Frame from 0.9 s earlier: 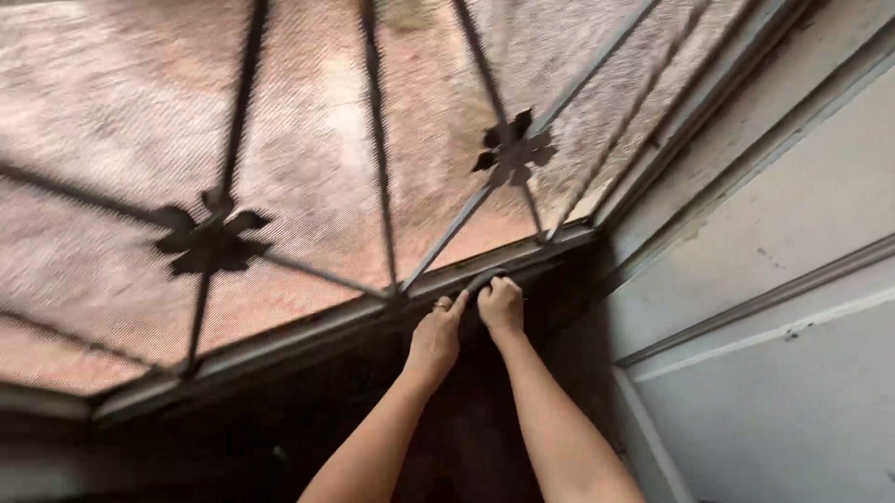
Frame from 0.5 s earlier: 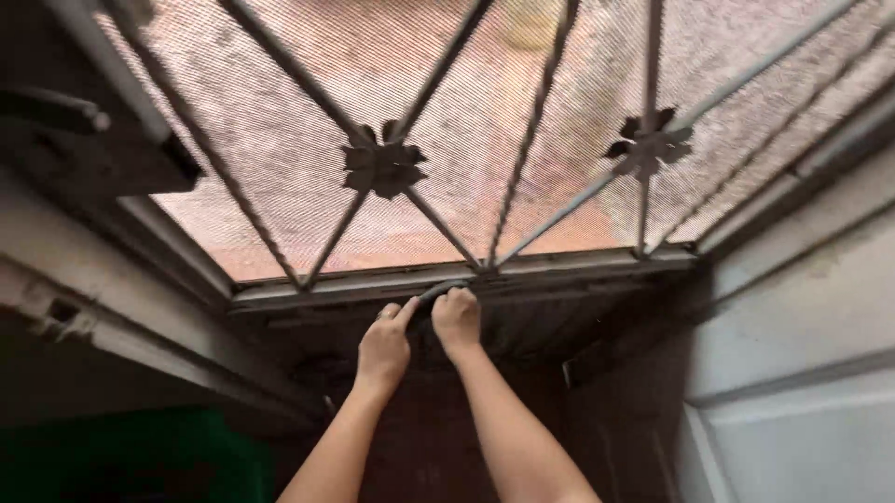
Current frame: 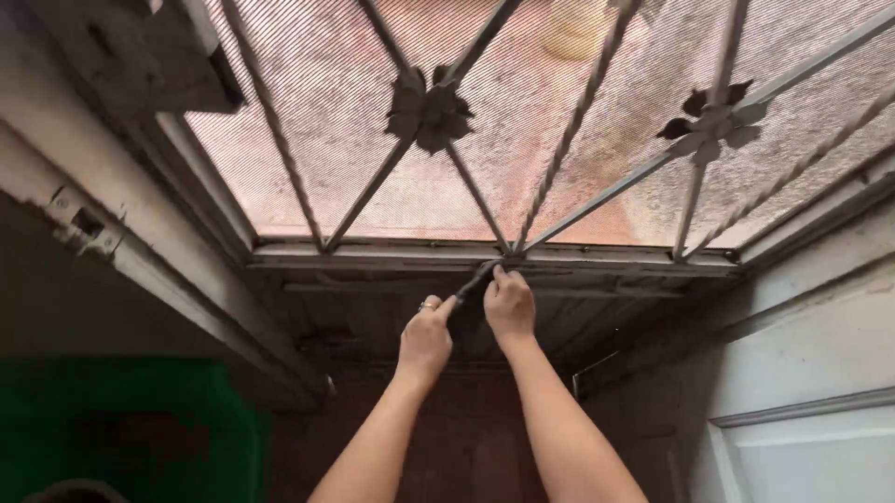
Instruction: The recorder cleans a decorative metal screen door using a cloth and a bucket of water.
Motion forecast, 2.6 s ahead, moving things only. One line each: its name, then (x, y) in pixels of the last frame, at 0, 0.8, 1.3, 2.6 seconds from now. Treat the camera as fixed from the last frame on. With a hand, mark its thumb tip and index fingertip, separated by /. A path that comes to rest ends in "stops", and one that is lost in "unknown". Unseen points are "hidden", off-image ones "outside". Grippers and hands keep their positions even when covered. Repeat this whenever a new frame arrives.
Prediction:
dark gray cloth: (473, 291) (364, 322) (261, 394) outside
left hand: (436, 320)/(451, 298) (329, 334)/(326, 326) (237, 389)/(232, 382) outside
right hand: (498, 278)/(497, 265) (394, 308)/(390, 294) (265, 385)/(260, 365) outside

